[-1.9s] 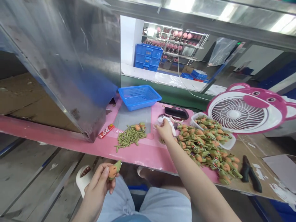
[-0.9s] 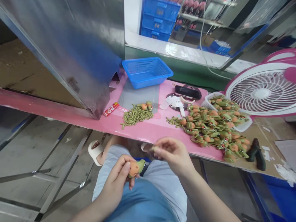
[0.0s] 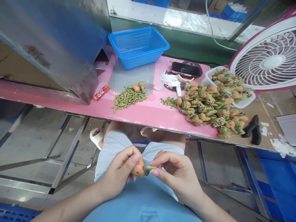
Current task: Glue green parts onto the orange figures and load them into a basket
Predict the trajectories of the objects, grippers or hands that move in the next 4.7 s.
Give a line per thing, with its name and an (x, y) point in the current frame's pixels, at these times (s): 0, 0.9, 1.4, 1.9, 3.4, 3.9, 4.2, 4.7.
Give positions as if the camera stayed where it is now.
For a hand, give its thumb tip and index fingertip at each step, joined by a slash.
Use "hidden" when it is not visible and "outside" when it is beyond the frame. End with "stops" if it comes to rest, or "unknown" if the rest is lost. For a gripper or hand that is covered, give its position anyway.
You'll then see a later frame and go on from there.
orange and green toy figure: (141, 168) (139, 165) (140, 165) (140, 164) (153, 159) (138, 140) (134, 142) (126, 145)
clear plastic glue bottle: (159, 84) (159, 84) (159, 84) (159, 84) (159, 84) (159, 84) (157, 82) (167, 142)
small green plastic limb: (150, 168) (148, 164) (147, 164) (145, 165) (157, 173) (141, 141) (136, 139) (129, 136)
left hand: (143, 153)/(141, 167) (142, 150)/(140, 163) (142, 149)/(144, 163) (141, 147)/(143, 162) (144, 165)/(161, 161) (135, 146)/(139, 137) unknown
right hand: (149, 171)/(150, 167) (148, 167)/(148, 161) (148, 160)/(158, 173) (147, 163)/(151, 176) (161, 151)/(149, 146) (166, 90)/(172, 86) (152, 80)/(156, 78) (161, 147)/(163, 136)

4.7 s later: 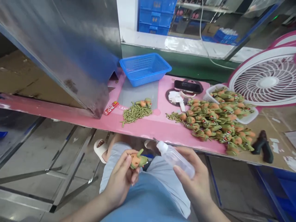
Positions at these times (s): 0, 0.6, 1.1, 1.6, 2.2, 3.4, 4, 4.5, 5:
orange and green toy figure: (137, 161) (146, 168) (148, 169) (148, 169) (148, 168) (148, 169) (133, 147) (130, 150) (134, 151)
clear plastic glue bottle: (177, 160) (196, 208) (195, 204) (193, 203) (194, 202) (191, 200) (174, 145) (164, 96) (163, 98)
small green plastic limb: (140, 152) (150, 159) (152, 160) (152, 160) (152, 159) (153, 160) (135, 139) (131, 142) (136, 143)
left hand: (134, 156)/(137, 155) (147, 162)/(143, 165) (148, 161)/(146, 165) (147, 160)/(146, 165) (148, 159)/(146, 164) (149, 160)/(146, 165) (133, 141)/(132, 144) (126, 142)/(129, 145) unknown
right hand: (173, 165)/(174, 154) outside/(193, 184) (197, 210)/(193, 184) (199, 207)/(193, 186) (196, 203)/(190, 185) (191, 203)/(187, 182) (173, 148)/(174, 143) (159, 100)/(164, 93) (167, 113)/(168, 113)

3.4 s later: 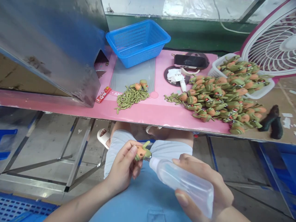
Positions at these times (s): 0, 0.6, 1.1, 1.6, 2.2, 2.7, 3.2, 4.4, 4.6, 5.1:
orange and green toy figure: (142, 153) (125, 132) (121, 136) (126, 137) (131, 138) (136, 137) (142, 140) (147, 142) (147, 142) (148, 146)
clear plastic glue bottle: (182, 183) (171, 126) (160, 75) stops
small green plastic limb: (146, 144) (127, 124) (123, 128) (128, 128) (134, 129) (141, 130) hidden hidden hidden hidden
small green plastic limb: hidden hidden hidden hidden (158, 100) (151, 114) (143, 129) (146, 135) (145, 137) (146, 140)
left hand: (140, 144)/(140, 149) (123, 127)/(125, 130) (114, 128)/(122, 131) unknown
right hand: (182, 187)/(178, 166) (168, 130)/(170, 125) (155, 80)/(161, 71) (164, 95)/(165, 94) (157, 100)/(157, 100) (153, 116)/(151, 116) (147, 131)/(143, 129) (148, 133)/(146, 132) (146, 135)/(148, 137) (147, 139)/(152, 141)

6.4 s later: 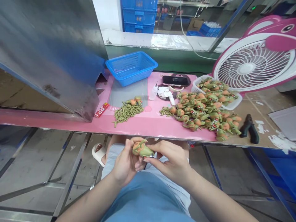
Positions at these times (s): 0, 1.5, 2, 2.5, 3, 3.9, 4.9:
orange and green toy figure: (142, 149) (203, 120) (202, 122) hidden hidden hidden hidden
clear plastic glue bottle: (154, 93) (154, 93) (154, 93) (154, 93) (173, 84) (212, 127) (212, 133)
right hand: (145, 158)/(148, 150) (196, 120)/(197, 117) (198, 121)/(200, 119) (156, 96)/(162, 87) (169, 85)/(172, 84) (210, 128)/(210, 126) (209, 134)/(210, 130)

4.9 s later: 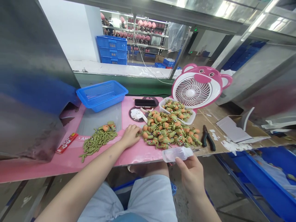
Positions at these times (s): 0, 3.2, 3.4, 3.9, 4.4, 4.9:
orange and green toy figure: (105, 128) (115, 220) (112, 220) stops
clear plastic glue bottle: (177, 154) (158, 215) outside outside outside outside
small bunch of short green parts: (140, 133) (129, 140) stops
left hand: (138, 136)/(139, 134) outside/(124, 194) outside/(123, 196) outside/(122, 196) outside/(122, 197) outside/(121, 196)
right hand: (174, 156)/(176, 151) outside/(153, 198) unknown

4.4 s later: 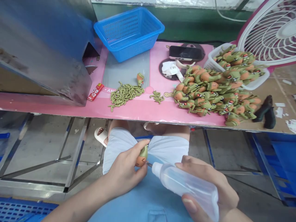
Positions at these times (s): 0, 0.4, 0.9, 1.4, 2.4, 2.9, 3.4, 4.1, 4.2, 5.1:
orange and green toy figure: (142, 156) (141, 156) (141, 155) (139, 154) (115, 145) (118, 146) (121, 148) (133, 158) stops
clear plastic glue bottle: (186, 186) (187, 184) (185, 182) (178, 171) (159, 73) stops
small green plastic limb: hidden hidden hidden hidden hidden hidden (142, 91) (134, 157) (134, 158) (137, 157)
left hand: (142, 162)/(149, 142) (141, 160)/(148, 142) (142, 161)/(149, 142) (138, 158)/(144, 141) (119, 146)/(116, 131) unknown
right hand: (188, 190)/(185, 172) (191, 188)/(187, 171) (187, 184)/(183, 168) (179, 175)/(174, 158) (154, 87)/(154, 78) (140, 92)/(138, 90) (143, 90)/(144, 91) (134, 156)/(134, 156) (134, 157)/(134, 157) (132, 156)/(134, 158)

